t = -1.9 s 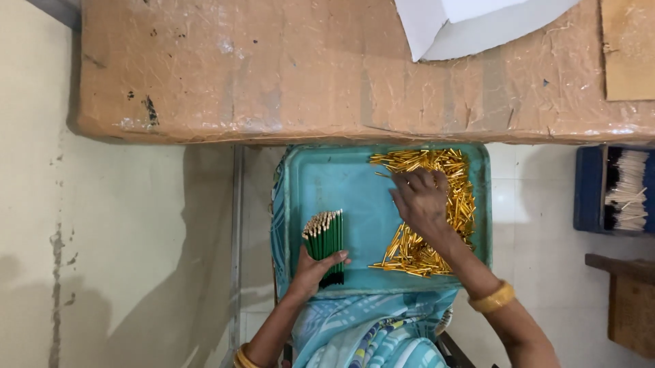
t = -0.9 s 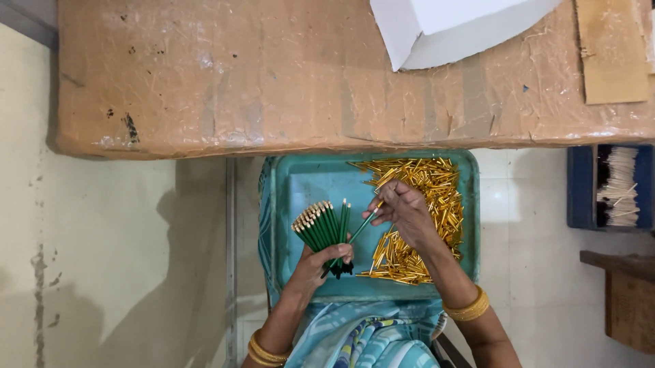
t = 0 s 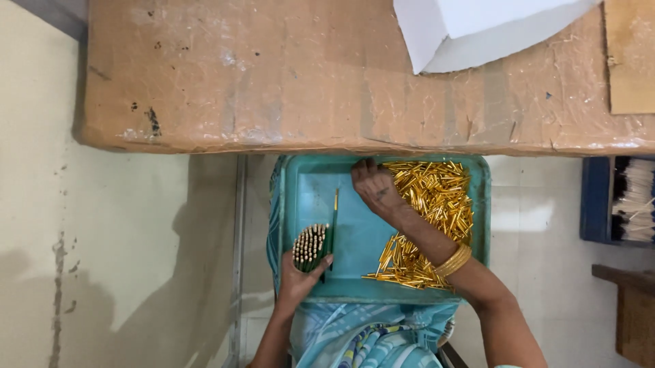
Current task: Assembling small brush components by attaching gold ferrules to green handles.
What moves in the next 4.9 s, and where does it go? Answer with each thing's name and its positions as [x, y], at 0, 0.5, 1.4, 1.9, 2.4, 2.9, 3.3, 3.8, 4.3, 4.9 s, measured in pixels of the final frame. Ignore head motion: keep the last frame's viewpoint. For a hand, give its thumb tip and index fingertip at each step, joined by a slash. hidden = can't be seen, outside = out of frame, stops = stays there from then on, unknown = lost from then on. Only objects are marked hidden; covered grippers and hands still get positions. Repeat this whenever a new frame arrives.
bundle of green brush handles: [311, 248] [319, 233] [346, 247] [328, 240] [341, 242] [343, 242] [352, 241] [330, 240] [339, 234] [330, 246]
green brush handle: hidden [351, 225] [365, 230] [307, 228] stops
green brush handle: hidden hidden hidden hidden hidden hidden hidden hidden [373, 234] [326, 212]
gold ferrule: hidden [376, 205] [370, 221] [306, 190] stops
gold ferrule: hidden hidden hidden hidden [393, 214] [390, 223] [393, 219] [307, 220] stops
gold ferrule: hidden hidden hidden hidden hidden hidden hidden hidden [385, 218] [324, 193]
left hand: [330, 258]/[322, 255] [342, 240]/[339, 232] [346, 259]/[346, 235] [348, 256]/[338, 247] [362, 259]/[358, 247] [359, 258]/[360, 246] [366, 258]/[362, 241] [345, 255]/[339, 233] [361, 246]/[359, 240] [343, 258]/[335, 239]
right hand: [366, 179]/[365, 169] [387, 196]/[380, 199] [377, 208]/[375, 218] [380, 178]/[383, 170] [399, 206]/[394, 211] [399, 209]/[397, 217] [392, 219]/[390, 224] [388, 195]/[385, 186] [395, 205]/[388, 210] [393, 182]/[388, 170]

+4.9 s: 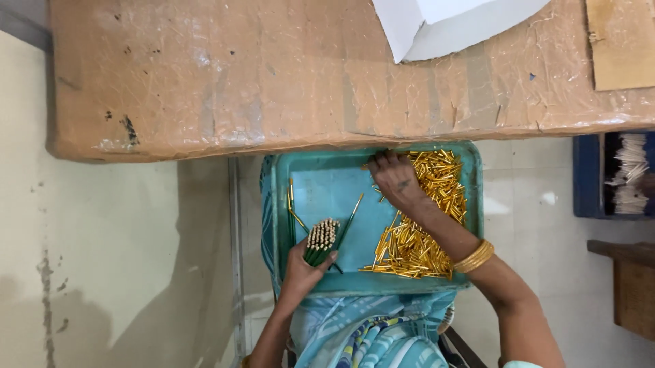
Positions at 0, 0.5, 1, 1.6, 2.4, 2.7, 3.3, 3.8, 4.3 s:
bundle of green brush handles: [321, 242] [314, 226] [326, 229] [311, 237] [324, 227] [315, 228] [294, 243] [330, 233] [336, 237]
green brush handle: hidden [347, 213] [363, 223] [315, 216] stops
gold ferrule: hidden [380, 184] [385, 197] [330, 185] stops
gold ferrule: hidden hidden hidden hidden hidden [302, 161] [347, 180] [389, 197] [390, 204]
left hand: [335, 253]/[326, 235] [340, 237]/[335, 227] [352, 241]/[349, 231] [332, 250]/[326, 248] [349, 236]/[346, 231] [341, 235]/[338, 229] [318, 248]/[310, 237] [352, 242]/[350, 236] [359, 246]/[353, 238]
right hand: [380, 172]/[375, 160] [380, 190]/[378, 189] [378, 206]/[377, 208] [385, 170]/[380, 162] [380, 200]/[379, 191] [380, 197]/[377, 192] [312, 173]/[307, 165] [396, 193]/[389, 196] [386, 205]/[385, 210]

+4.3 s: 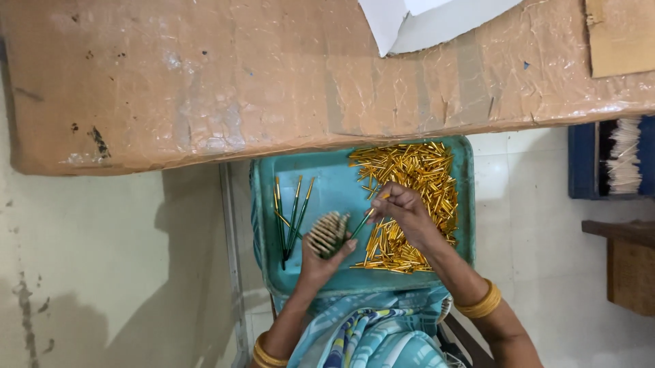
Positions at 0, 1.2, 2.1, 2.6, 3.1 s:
bundle of green brush handles: [327, 235] [322, 231] [313, 236] [320, 233] [341, 247]
green brush handle: [359, 227] hidden [305, 216] stops
green brush handle: hidden [351, 239] [334, 222] stops
gold ferrule: [381, 201] [305, 195] stops
gold ferrule: hidden [374, 211] [346, 208] stops
left hand: [351, 243]/[345, 235] [345, 244]/[344, 238] [330, 249]/[318, 240] [343, 242]/[340, 236] [347, 253]/[341, 233]
right hand: [378, 201]/[377, 206] [379, 197]/[379, 203] [379, 188]/[369, 175] [382, 195]/[377, 197] [370, 206]/[371, 210]

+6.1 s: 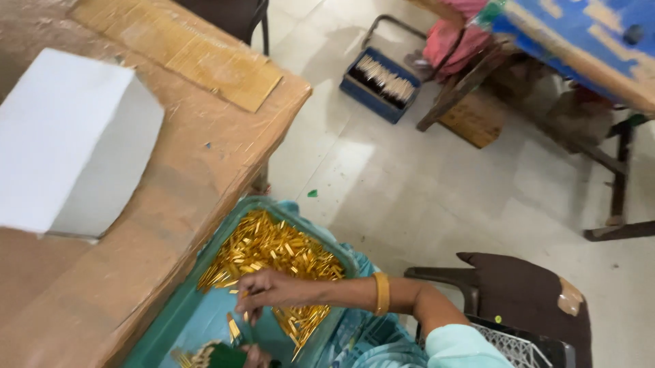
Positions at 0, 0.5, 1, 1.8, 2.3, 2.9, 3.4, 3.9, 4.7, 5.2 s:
bundle of green brush handles: hidden [237, 361] [237, 358] outside outside [244, 361] [258, 367] outside [261, 359] outside
gold ferrule: hidden hidden hidden [29, 126] [229, 284] [257, 300] [257, 306] [257, 306] hidden hidden
right hand: [243, 307]/[244, 309] [236, 270]/[231, 265] [224, 273]/[214, 268] [6, 143]/[16, 136] [224, 275]/[222, 277] [249, 290]/[254, 296] [242, 287]/[242, 286] [229, 278]/[221, 277] [245, 300]/[243, 300] [232, 289]/[227, 287]

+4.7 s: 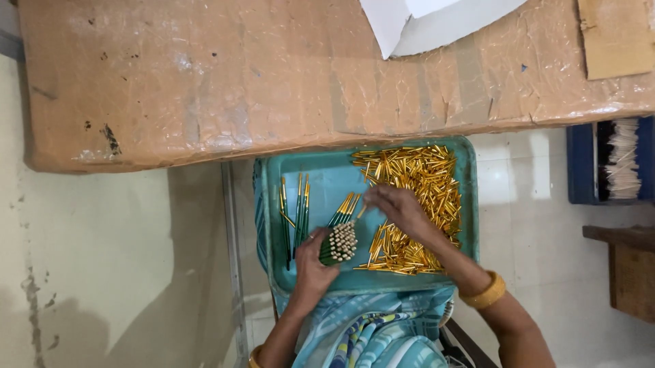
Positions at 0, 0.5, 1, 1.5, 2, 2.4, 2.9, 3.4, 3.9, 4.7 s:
bundle of green brush handles: [339, 244] [318, 234] [331, 235] [311, 241] [321, 234] [323, 244] [309, 232] [326, 233] [307, 242] [322, 239]
green brush handle: [355, 222] [352, 245] stops
green brush handle: hidden hidden [359, 229] [339, 236] hidden hidden hidden hidden hidden hidden
green brush handle: hidden hidden hidden hidden hidden hidden hidden [353, 228] [346, 242] hidden
left hand: [339, 255]/[337, 238] [340, 245]/[336, 234] [351, 244]/[347, 237] [332, 250]/[324, 241] [343, 242]/[343, 235] [335, 251]/[324, 236] [333, 241]/[330, 229] [347, 241]/[343, 234] [328, 251]/[323, 245] [344, 246]/[342, 244]
right hand: [371, 199]/[368, 196] [373, 182]/[370, 177] [375, 205]/[374, 209] [360, 177]/[357, 172] [370, 200]/[369, 205] [356, 185]/[355, 178] [365, 174]/[366, 168] [369, 201]/[369, 204] [364, 185]/[360, 173] [370, 201]/[369, 206]

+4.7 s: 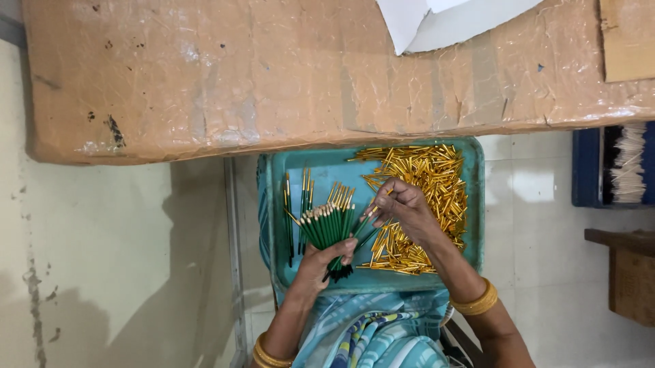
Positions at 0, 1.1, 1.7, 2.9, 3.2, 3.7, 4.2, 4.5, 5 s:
bundle of green brush handles: [329, 234] [322, 232] [318, 239] [323, 242] [314, 235] [330, 230] [319, 238] [311, 232] [305, 229]
left hand: [351, 242]/[349, 240] [344, 237]/[344, 233] [336, 245]/[327, 235] [339, 247]/[329, 237] [336, 240]/[334, 234] [353, 236]/[351, 229] [336, 245]/[327, 237] [331, 236]/[328, 225] [329, 235]/[325, 223]
right hand: [379, 197]/[377, 202] [374, 193]/[373, 197] [378, 167]/[373, 158] [369, 176]/[368, 165] [377, 170]/[378, 167] [380, 198]/[379, 202] [363, 173]/[358, 162] [368, 170]/[360, 154] [357, 171]/[358, 165]

